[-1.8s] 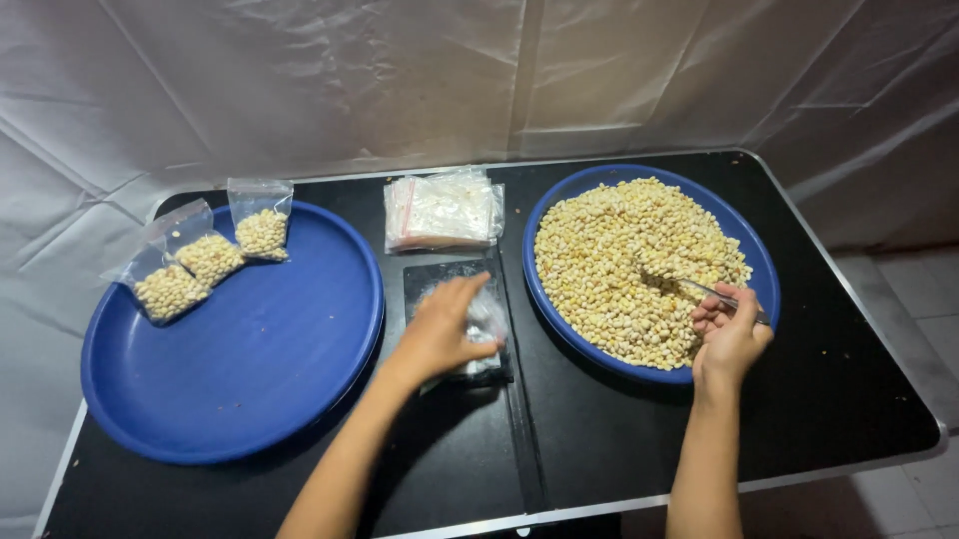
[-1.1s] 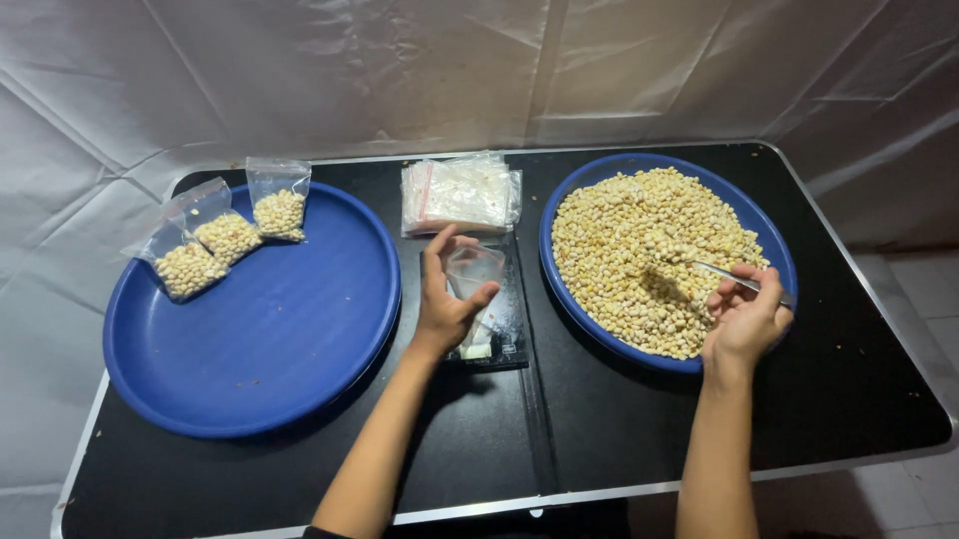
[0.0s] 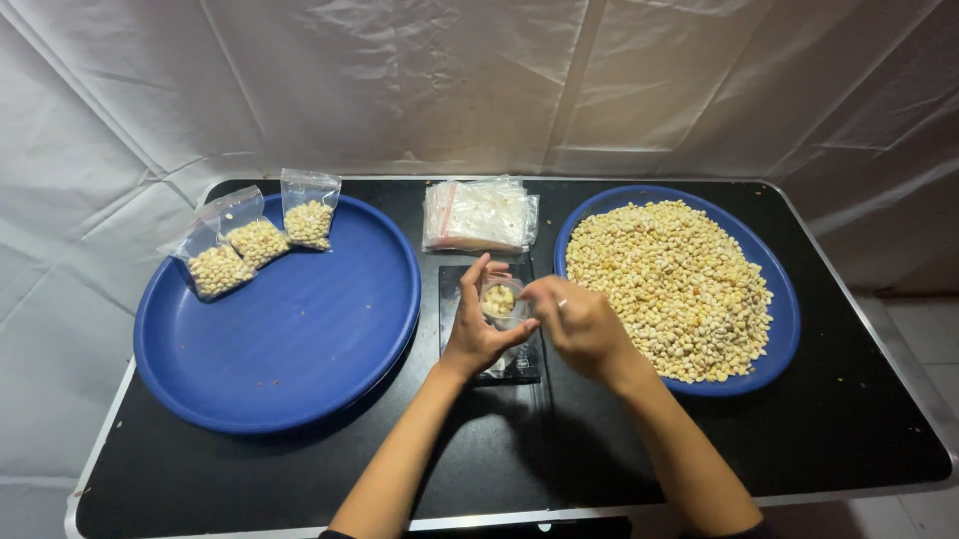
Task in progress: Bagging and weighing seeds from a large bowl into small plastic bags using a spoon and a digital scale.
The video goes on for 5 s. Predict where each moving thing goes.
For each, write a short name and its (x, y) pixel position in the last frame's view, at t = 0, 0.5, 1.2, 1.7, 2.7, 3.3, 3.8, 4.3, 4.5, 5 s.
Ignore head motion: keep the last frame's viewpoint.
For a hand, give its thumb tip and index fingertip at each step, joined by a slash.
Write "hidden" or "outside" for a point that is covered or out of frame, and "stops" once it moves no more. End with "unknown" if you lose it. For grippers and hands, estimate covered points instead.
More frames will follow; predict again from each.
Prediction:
metal spoon: (530, 301) (536, 314) (606, 290) (706, 311) (704, 287) (689, 280) (604, 274) (562, 294) (540, 302) (607, 291)
left hand: (539, 327)/(485, 257) (543, 327)/(491, 261) (537, 325)/(494, 264) (535, 320)/(495, 266) (534, 319)/(494, 265) (537, 322)/(496, 266) (539, 325)/(495, 266) (538, 325)/(495, 264) (538, 325)/(495, 264) (534, 304)/(500, 262)
right hand: (530, 295)/(520, 297) (532, 327)/(525, 321) (643, 292)/(613, 291) (723, 301)/(700, 302) (756, 279)/(721, 282) (735, 265)/(700, 272) (656, 249)/(619, 262) (604, 267)/(573, 285) (559, 288)/(543, 297) (627, 307)/(609, 294)

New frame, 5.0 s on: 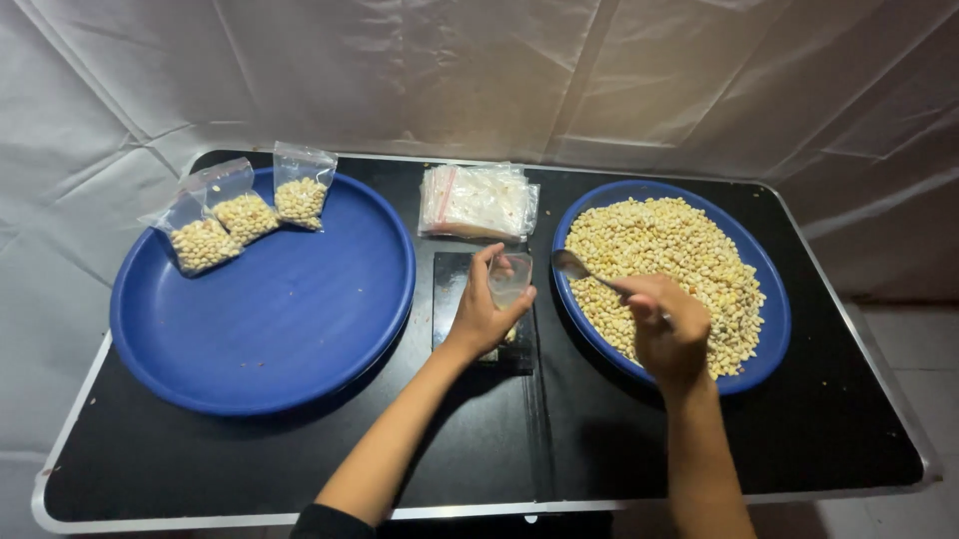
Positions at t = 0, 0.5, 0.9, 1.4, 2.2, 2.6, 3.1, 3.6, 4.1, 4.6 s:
metal spoon: (611, 284) (686, 286) (691, 289) (704, 291) (704, 275) (590, 238) (533, 259) (706, 265) (704, 291) (706, 297)
small clear zip bag: (511, 287) (493, 265) (491, 266) (494, 267) (496, 266) (496, 269) stops
left hand: (533, 294)/(500, 250) (518, 271)/(477, 216) (521, 281)/(475, 224) (523, 273)/(476, 219) (523, 277)/(485, 225) (524, 280)/(486, 226) (524, 283)/(485, 226) (524, 302)/(475, 229) (522, 357)/(534, 359) (648, 530)/outside
right hand: (631, 302)/(612, 288) (700, 255)/(681, 286) (723, 271)/(682, 284) (758, 279)/(709, 282) (770, 259)/(718, 266) (650, 210)/(600, 229) (537, 264)/(526, 266) (770, 251)/(716, 258) (749, 285)/(715, 287) (757, 288)/(722, 291)

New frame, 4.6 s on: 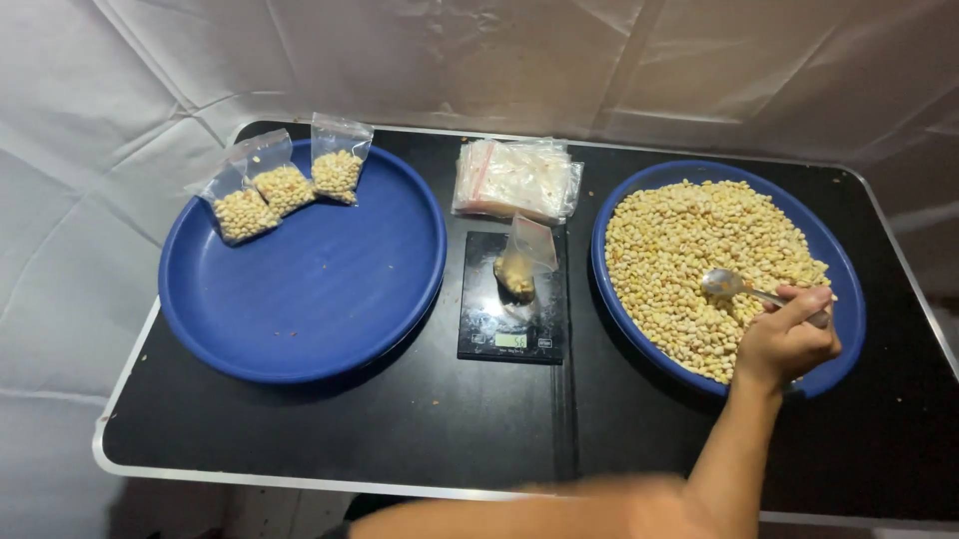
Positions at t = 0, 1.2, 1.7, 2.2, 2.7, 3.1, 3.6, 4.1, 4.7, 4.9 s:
metal spoon: (764, 296) (749, 275) (608, 225) (561, 241) (721, 234) (711, 263) (723, 266) (705, 249) (605, 233) (585, 246)
left hand: outside (553, 269)/(524, 214) (551, 278)/(524, 212) (540, 272)/(525, 213) (474, 245)/(487, 207) (494, 268)/(497, 224) (500, 276)/(500, 231) (502, 280)/(497, 233) stops
right hand: (828, 291)/(783, 291) (824, 267)/(768, 268) (669, 192)/(621, 214) (562, 231)/(560, 245) (794, 215)/(731, 229) (746, 244)/(711, 259) (785, 256)/(735, 260) (771, 232)/(723, 241) (657, 210)/(615, 227) (608, 231)/(588, 242)

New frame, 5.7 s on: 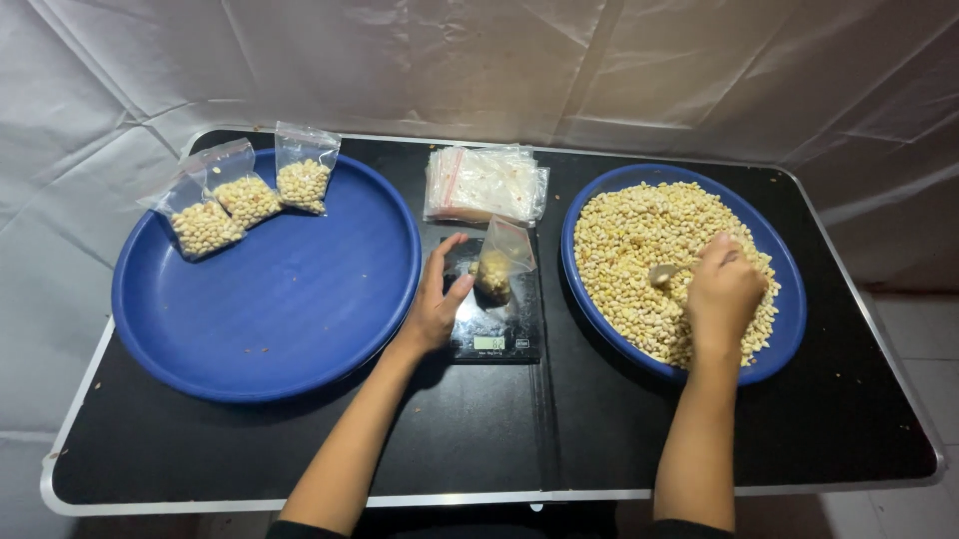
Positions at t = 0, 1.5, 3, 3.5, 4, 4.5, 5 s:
right hand: (724, 237)/(702, 264) (531, 262)/(528, 252) (558, 248)/(553, 244) (540, 241)/(551, 239) (537, 229)/(543, 226) (533, 237)/(526, 228) (736, 227)/(771, 236)

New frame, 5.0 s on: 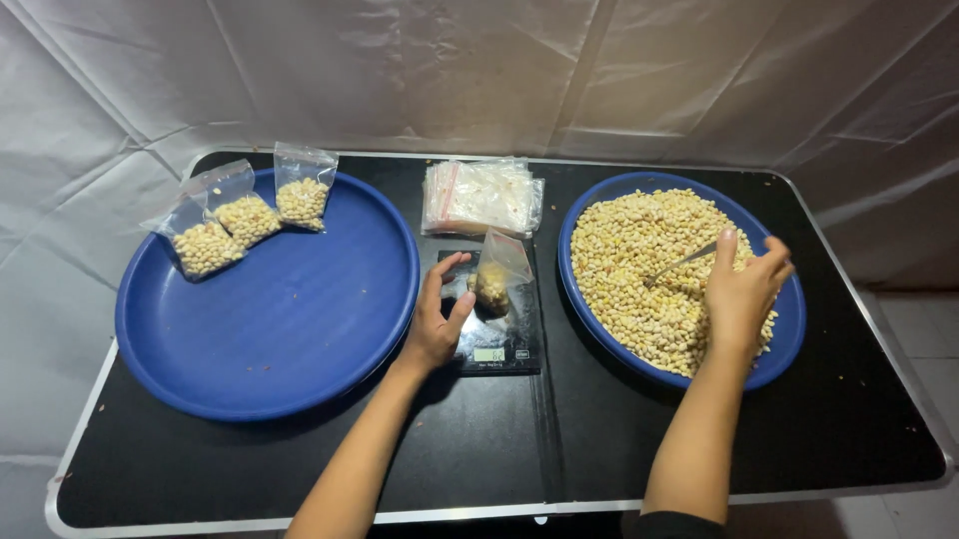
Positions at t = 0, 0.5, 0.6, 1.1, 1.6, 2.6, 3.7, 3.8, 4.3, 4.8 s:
metal spoon: (685, 260) (697, 272) (699, 272) (715, 273) (659, 242) (542, 262) (675, 276) (684, 277) (642, 263) (562, 271)
right hand: (729, 233)/(765, 241) (737, 255)/(703, 262) (742, 259)/(709, 263) (775, 261)/(736, 263) (718, 227)/(685, 232) (570, 275)/(552, 263) (711, 273)/(690, 276) (724, 276)/(702, 277) (703, 268)/(670, 266) (590, 305)/(575, 295)

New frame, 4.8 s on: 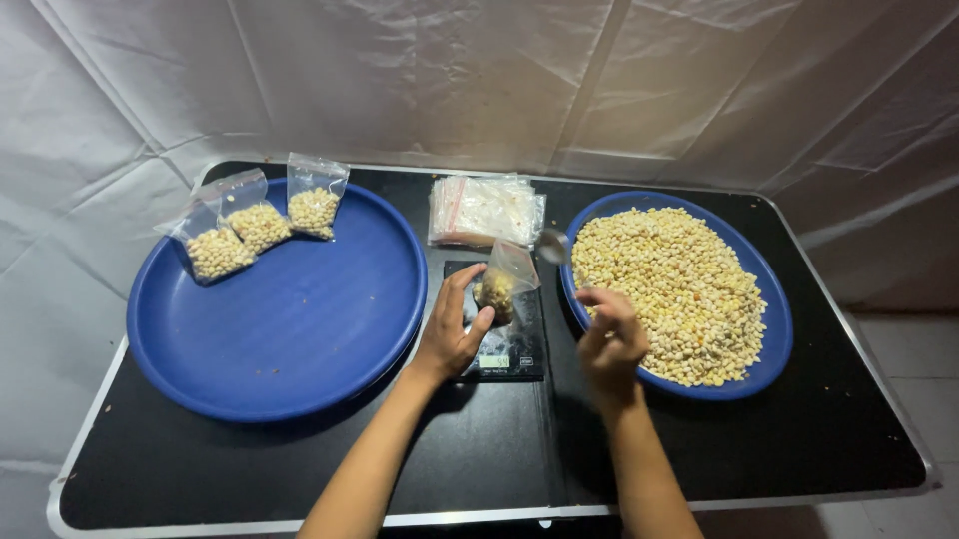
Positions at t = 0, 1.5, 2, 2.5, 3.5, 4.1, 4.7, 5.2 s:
metal spoon: (571, 275) (672, 297) (564, 266) (626, 262) (697, 299) (673, 300) (670, 313) (670, 313)
left hand: (490, 309)/(481, 268) (490, 309)/(482, 271) (490, 310)/(482, 271) (512, 316)/(474, 258) (511, 291)/(492, 235) (511, 276)/(494, 241) (490, 265)/(490, 234) (495, 268)/(495, 235)
right hand: (599, 306)/(584, 298) (713, 296)/(688, 293) (583, 256)/(567, 263) (656, 254)/(635, 257) (721, 292)/(703, 294) (715, 286)/(718, 288) (448, 387)/(435, 365) (422, 396)/(421, 388)

